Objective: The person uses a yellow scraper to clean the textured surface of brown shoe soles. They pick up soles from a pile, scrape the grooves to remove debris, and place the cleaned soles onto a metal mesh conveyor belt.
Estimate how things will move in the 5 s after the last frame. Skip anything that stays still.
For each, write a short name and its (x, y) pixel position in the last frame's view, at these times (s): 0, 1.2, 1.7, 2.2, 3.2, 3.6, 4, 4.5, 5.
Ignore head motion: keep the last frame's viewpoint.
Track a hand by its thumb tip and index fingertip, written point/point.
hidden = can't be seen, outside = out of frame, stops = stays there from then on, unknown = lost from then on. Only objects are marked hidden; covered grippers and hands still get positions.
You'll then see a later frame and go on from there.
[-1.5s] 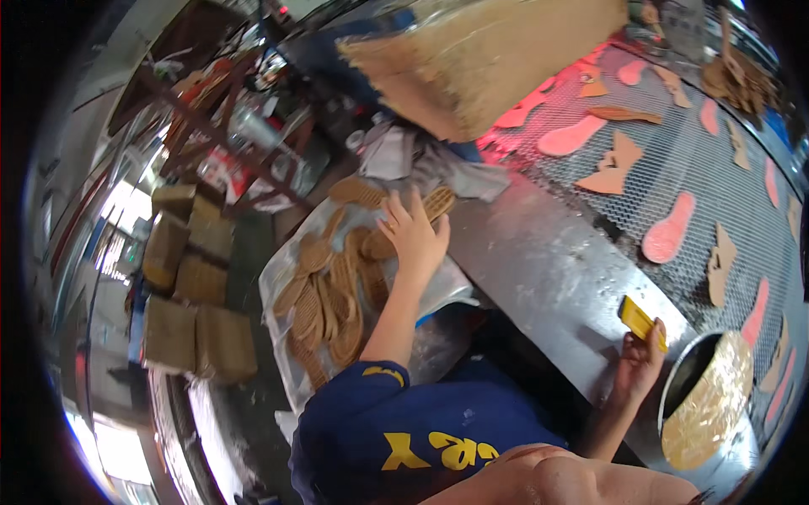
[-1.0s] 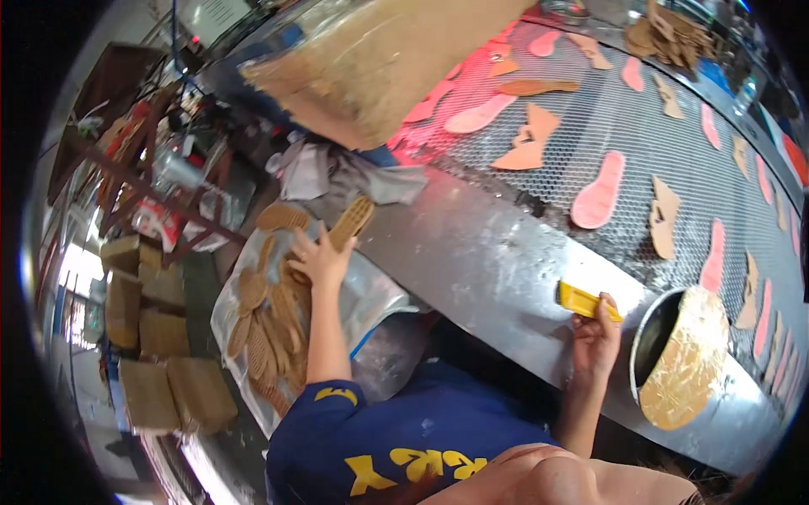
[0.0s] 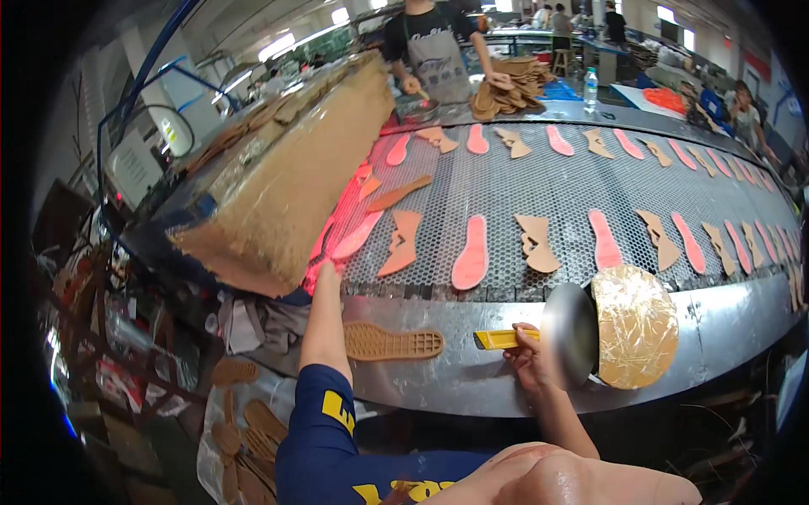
yellow scraper brush: (503, 338) (517, 349) (515, 345) (510, 345) (608, 336) (606, 333) (535, 328) (525, 323) (508, 347)
brown rubber shoe sole: (387, 342) (387, 342) (387, 342) (393, 338) (461, 307) (498, 348) stops
left hand: (342, 256)/(329, 259) (340, 233)/(349, 237) (364, 253)/(328, 254) (375, 345)/(329, 340) (464, 337)/(476, 322) (466, 347)/(511, 356) (471, 351)/(512, 357) (474, 353)/(513, 357) (466, 346)/(510, 352)
right hand: (522, 328)/(515, 325) (531, 338)/(524, 335) (530, 333)/(524, 331) (521, 338)/(516, 334) (617, 334)/(620, 327) (621, 329)/(621, 325) (530, 348)/(542, 331) (519, 341)/(528, 325) (513, 364)/(515, 349)

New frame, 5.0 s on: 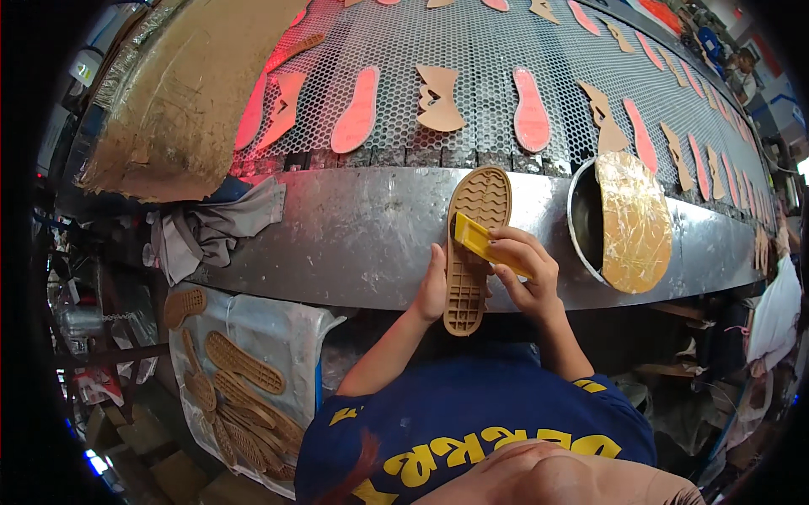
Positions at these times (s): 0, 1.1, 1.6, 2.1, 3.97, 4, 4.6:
yellow scraper brush: (487, 244) (480, 323) (487, 318) (610, 239) (524, 292) (525, 291) (548, 265)
brown rubber shoe sole: (473, 249) (465, 245) (467, 250) (459, 233) (468, 289) (469, 289) (484, 287)
left hand: (427, 243)/(480, 245) (411, 230)/(474, 227) (411, 230)/(473, 225) (429, 249)/(466, 227) (498, 308)/(497, 261) (499, 308)/(497, 261) (503, 314)/(481, 262)
right hand: (494, 266)/(496, 246) (494, 346)/(489, 323) (510, 324)/(499, 317) (622, 253)/(626, 238) (529, 311)/(538, 292) (527, 314)/(537, 294) (544, 274)/(556, 270)

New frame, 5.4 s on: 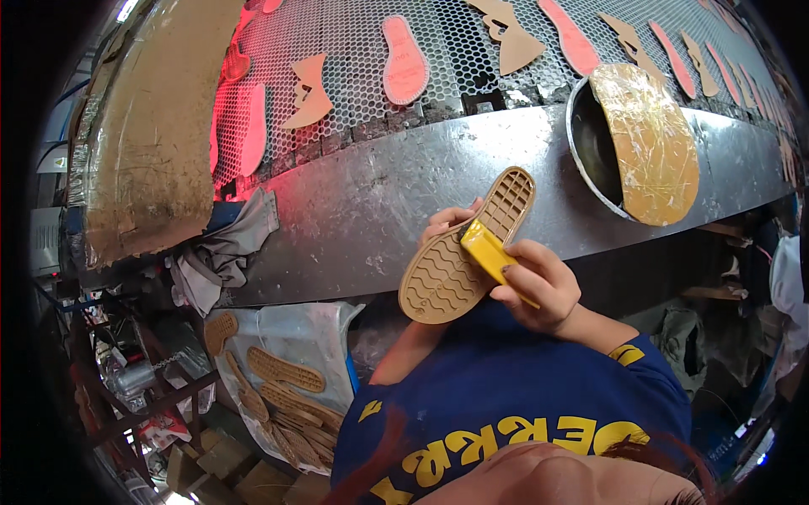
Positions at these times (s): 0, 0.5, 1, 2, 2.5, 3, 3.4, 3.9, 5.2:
yellow scraper brush: (496, 260) (462, 265) (443, 294) (562, 207) (493, 203) (466, 234) (484, 219) (477, 228) (523, 203)
brown rubber shoe sole: (465, 250) (462, 245) (471, 238) (444, 219) (459, 241) (459, 240) (462, 240) (469, 238) (326, 25)
left hand: (464, 252)/(450, 215) (499, 255)/(460, 206) (507, 247)/(471, 207) (395, 220)/(444, 185) (421, 210)/(485, 208) (422, 210)/(475, 205) (422, 210)/(476, 205) (427, 213)/(472, 194) (388, 76)/(381, 67)
right hand: (490, 295)/(507, 268) (468, 311)/(485, 284) (452, 342)/(469, 310) (559, 217)/(588, 206) (496, 210)/(493, 195) (484, 234)/(474, 226) (497, 223)/(486, 215) (493, 236)/(477, 232) (537, 213)/(542, 208)

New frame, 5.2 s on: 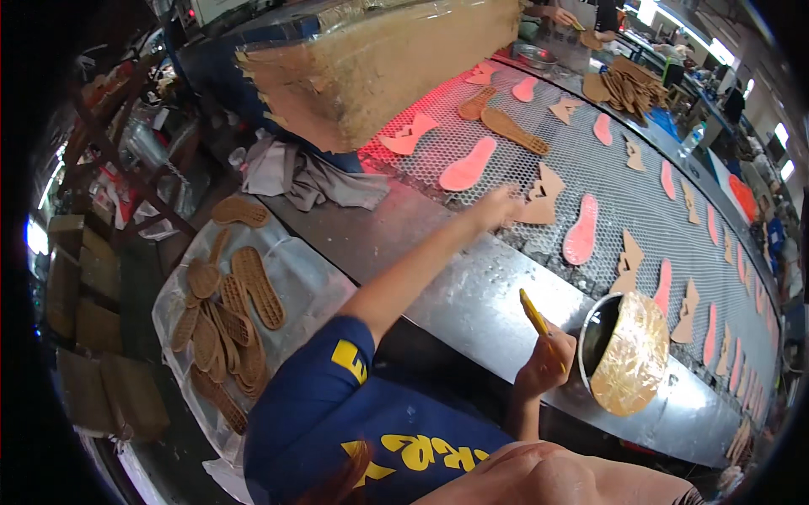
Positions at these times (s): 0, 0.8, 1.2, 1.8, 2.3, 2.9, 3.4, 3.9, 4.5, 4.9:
yellow scraper brush: (540, 323) (541, 322) (540, 328) (539, 335) (549, 340) (562, 343) (563, 345) stops
brown rubber shoe sole: (257, 287) (248, 282) (247, 277) (276, 273) (387, 242) (412, 257) stops
brown rubber shoe sole: (235, 307) (235, 307) (235, 307) (254, 308) (329, 277) (338, 280) (334, 287) stops
left hand: (521, 201)/(519, 192) (275, 300)/(244, 273) (256, 301)/(235, 278) (279, 314)/(271, 282) (378, 270)/(377, 243) (416, 277)/(409, 246) unknown
right hand: (542, 335)/(548, 333) (548, 334)/(553, 326) (546, 339)/(551, 332) (544, 344)/(549, 336) (553, 347)/(557, 340) (570, 348)/(574, 342) (573, 350)/(575, 342) (572, 349)/(575, 343) (573, 352)/(576, 346) (578, 353)/(579, 345)

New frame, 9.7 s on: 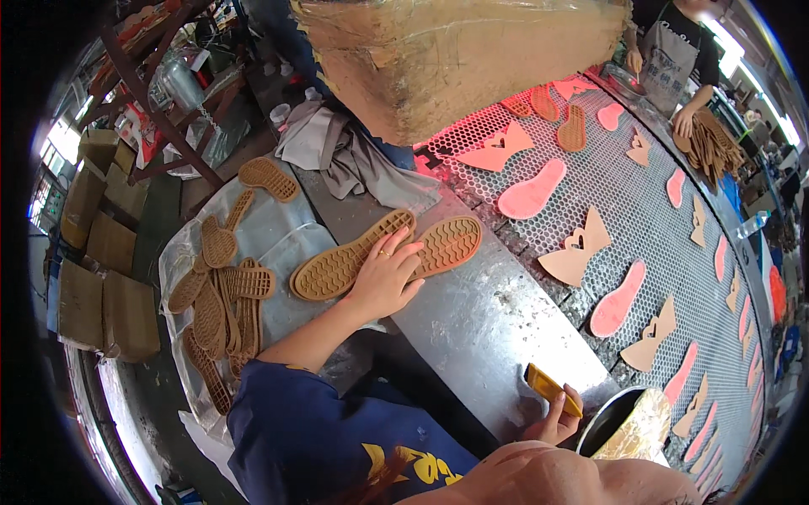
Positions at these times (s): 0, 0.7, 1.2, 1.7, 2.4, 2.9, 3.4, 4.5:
yellow scraper brush: (552, 390) (555, 395) (557, 400) (558, 405) (561, 414) (560, 416) (560, 419) (593, 423)
left hand: (420, 282)/(414, 265) (420, 284)/(416, 269) (422, 287)/(418, 272) (424, 290)/(419, 274) (425, 295)/(416, 284) (428, 298)/(416, 287) (435, 303)/(427, 289) (460, 322)/(460, 315)
right hand: (562, 395)/(565, 388) (564, 402)/(567, 394) (566, 407)/(569, 399) (568, 412)/(572, 404) (572, 420)/(575, 411) (570, 422)/(574, 413) (574, 428)/(575, 417) (607, 440)/(610, 423)

